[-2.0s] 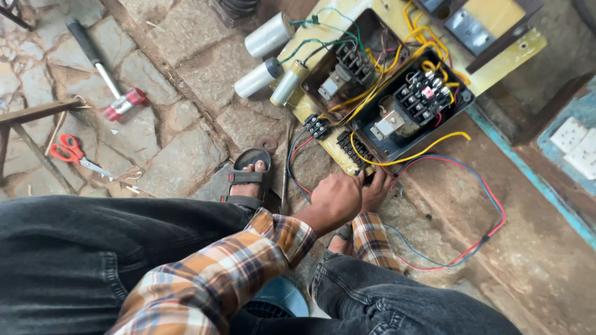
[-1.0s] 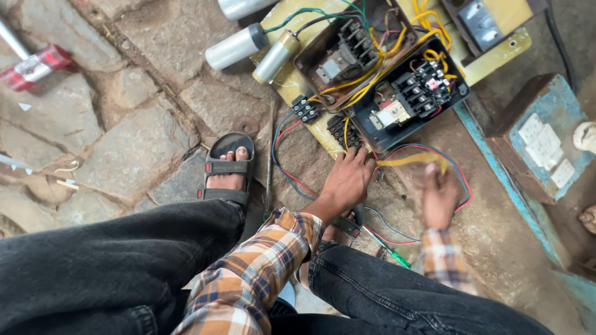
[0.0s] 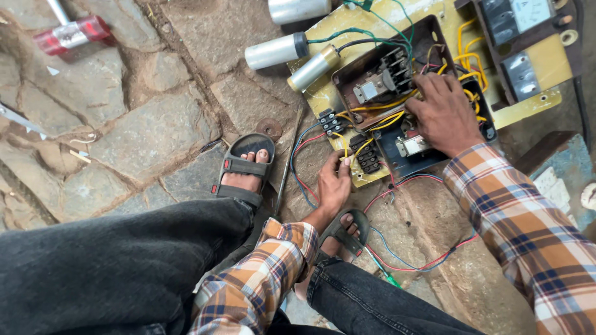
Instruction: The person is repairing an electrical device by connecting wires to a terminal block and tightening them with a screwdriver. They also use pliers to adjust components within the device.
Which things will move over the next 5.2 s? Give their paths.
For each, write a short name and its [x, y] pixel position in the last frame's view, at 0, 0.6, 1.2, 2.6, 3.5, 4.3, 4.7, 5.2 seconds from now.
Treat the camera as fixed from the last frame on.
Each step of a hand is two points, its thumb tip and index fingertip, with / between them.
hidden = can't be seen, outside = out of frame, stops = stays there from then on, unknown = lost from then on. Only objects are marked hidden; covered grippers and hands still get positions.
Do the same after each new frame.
yellow wire: [347, 154] [365, 213] [386, 194] [398, 189] [360, 141] [366, 141] [340, 132] [357, 141]
red wire: [456, 247] [456, 247] [456, 247] [456, 247] [456, 247] [456, 247] [456, 247] [415, 205]
left hand: [347, 157]/[346, 148] [361, 199]/[366, 199] [359, 198]/[366, 183] [388, 172]/[379, 192] [350, 153]/[348, 145] [357, 143]/[355, 142] [324, 163]/[323, 159] [381, 167]/[393, 156]
right hand: [407, 127]/[405, 109] [378, 208]/[371, 196] [375, 218]/[363, 206] [409, 169]/[395, 181] [392, 148]/[391, 137] [390, 150]/[389, 142] [397, 209]/[406, 189] [408, 202]/[398, 195]

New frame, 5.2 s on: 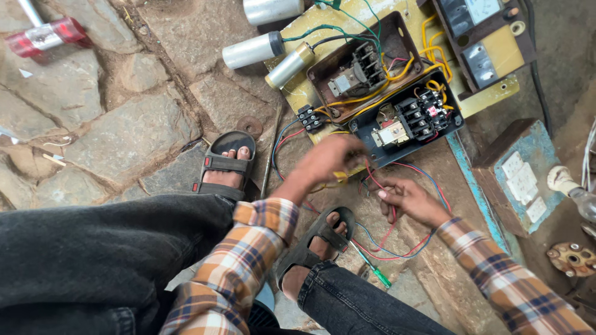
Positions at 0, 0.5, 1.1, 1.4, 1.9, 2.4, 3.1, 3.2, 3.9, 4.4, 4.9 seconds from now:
red wire: [388, 197] [385, 156] [358, 143] [356, 153] [338, 141] [340, 144] [336, 139] [336, 139] [336, 139] [337, 138] [346, 139]
left hand: [354, 162]/[365, 151] [357, 171]/[356, 168] [356, 156]/[356, 154] [359, 165]/[359, 161] [336, 155]/[340, 164] [342, 155]/[354, 163] [351, 154]/[360, 161] [349, 154]/[357, 161] [348, 151]/[353, 160] [348, 147]/[355, 157] [354, 149]/[356, 154]
right hand: [382, 195]/[373, 190] [413, 173]/[400, 163] [381, 153]/[365, 161] [370, 161]/[371, 175] [376, 132]/[377, 126] [361, 133]/[362, 129] [359, 134]/[356, 128] [358, 135]/[356, 128] [363, 138]/[361, 133] stops

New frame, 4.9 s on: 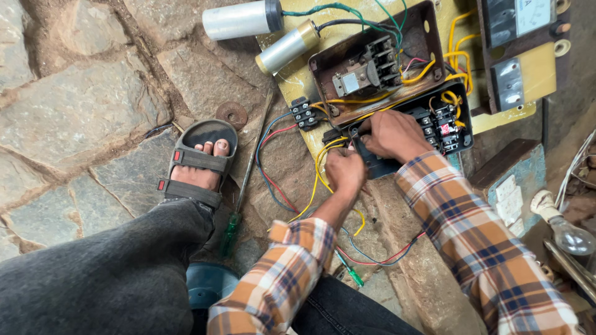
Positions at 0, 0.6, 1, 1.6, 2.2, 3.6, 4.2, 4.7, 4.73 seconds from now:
yellow wire: [325, 183] [325, 183] [325, 183] [325, 183] [325, 183] [366, 214] [307, 134] [295, 133] [296, 134]
red wire: [351, 145] [351, 156] [361, 132] [395, 117] [407, 98] [433, 96] stops
left hand: [350, 150]/[352, 155] [368, 188]/[358, 176] [342, 158]/[341, 157] [346, 148]/[343, 142] [353, 156]/[349, 136] [365, 214]/[367, 199] [335, 154]/[334, 155] [337, 137]/[337, 129] [337, 137]/[337, 130]
right hand: [364, 142]/[364, 131] [366, 133]/[370, 127] [399, 115]/[414, 110] [454, 94]/[465, 100] [445, 80]/[461, 83] [374, 197]/[366, 188] [359, 173]/[358, 140] [356, 175]/[356, 147] [356, 175]/[356, 147]

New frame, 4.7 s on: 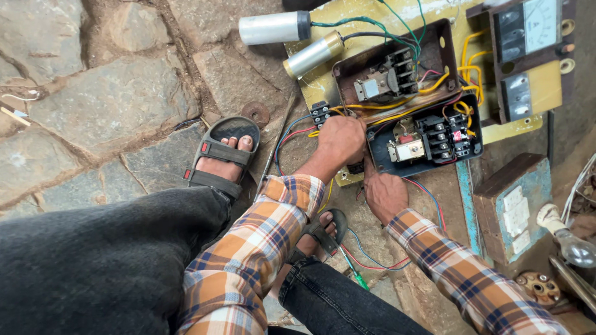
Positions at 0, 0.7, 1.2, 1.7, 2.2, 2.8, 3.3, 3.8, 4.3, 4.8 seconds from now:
yellow wire: [317, 133] [320, 130] [324, 136] [361, 148] [422, 127] [443, 121] [447, 118] [456, 85] [407, 117] [407, 117]
yellow wire: [330, 193] [330, 193] [330, 193] [330, 193] [330, 193] [330, 193] [330, 193] [330, 193] [330, 193] [351, 205]
left hand: [353, 141]/[354, 135] [356, 143]/[352, 147] [356, 153]/[356, 146] [335, 127]/[324, 131] [355, 136]/[348, 136] [359, 142]/[356, 132] [357, 140]/[363, 127] [357, 137]/[356, 139] [326, 207]/[335, 198] [330, 218]/[339, 208]
right hand: [370, 180]/[371, 153] [363, 182]/[372, 146] [386, 139]/[395, 134] [399, 133]/[405, 136] [516, 103]/[516, 112] [552, 83]/[552, 83] [551, 86]/[551, 84] [536, 44]/[542, 37] [437, 132]/[444, 126] [364, 210]/[359, 194]

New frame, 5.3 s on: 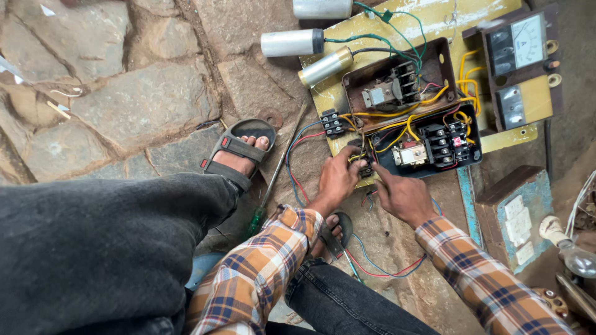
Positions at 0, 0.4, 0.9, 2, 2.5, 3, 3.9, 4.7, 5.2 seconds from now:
yellow wire: [354, 159] [353, 151] [355, 151] [351, 145] [361, 147] [361, 142] [360, 133] [369, 149] [445, 111]
left hand: [363, 162]/[360, 155] [354, 168]/[355, 163] [376, 176]/[381, 171] [353, 163]/[345, 159] [359, 156]/[357, 156] [368, 158]/[365, 156] [366, 161]/[366, 159] [354, 169]/[353, 155] [365, 153]/[358, 145]
right hand: [377, 184]/[376, 164] [379, 169]/[384, 155] [387, 164]/[392, 154] [366, 192]/[381, 157] [363, 195]/[379, 157] [361, 195]/[376, 160] [398, 162]/[398, 151] [419, 139]/[425, 141] [473, 120]/[482, 124]

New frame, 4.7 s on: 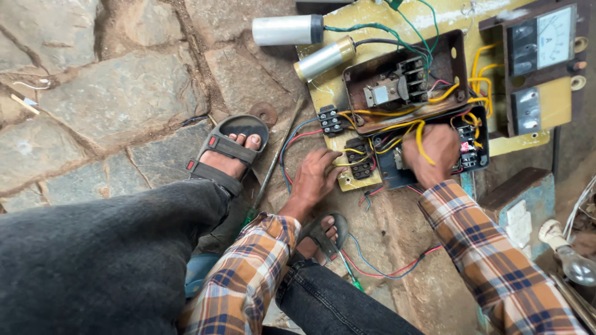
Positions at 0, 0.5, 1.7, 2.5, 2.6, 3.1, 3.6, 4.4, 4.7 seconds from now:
yellow wire: [354, 161] [435, 112] [442, 105] [444, 87] [434, 90] [437, 107] [448, 82] [449, 73] [457, 63]
left hand: [341, 168]/[339, 154] [351, 152]/[344, 143] [354, 148]/[355, 138] [362, 120]/[362, 123] [376, 96]/[377, 94] [423, 119]/[433, 98] [435, 87]/[457, 77] [460, 98]/[458, 81] [462, 91]/[463, 81]
right hand: [407, 134]/[414, 135] [463, 113]/[472, 117] [521, 97]/[524, 100] [482, 83]/[499, 72] [477, 103]/[493, 80] [464, 121]/[460, 101] [480, 99]/[487, 86] [471, 101]/[477, 81] [475, 112]/[477, 98]

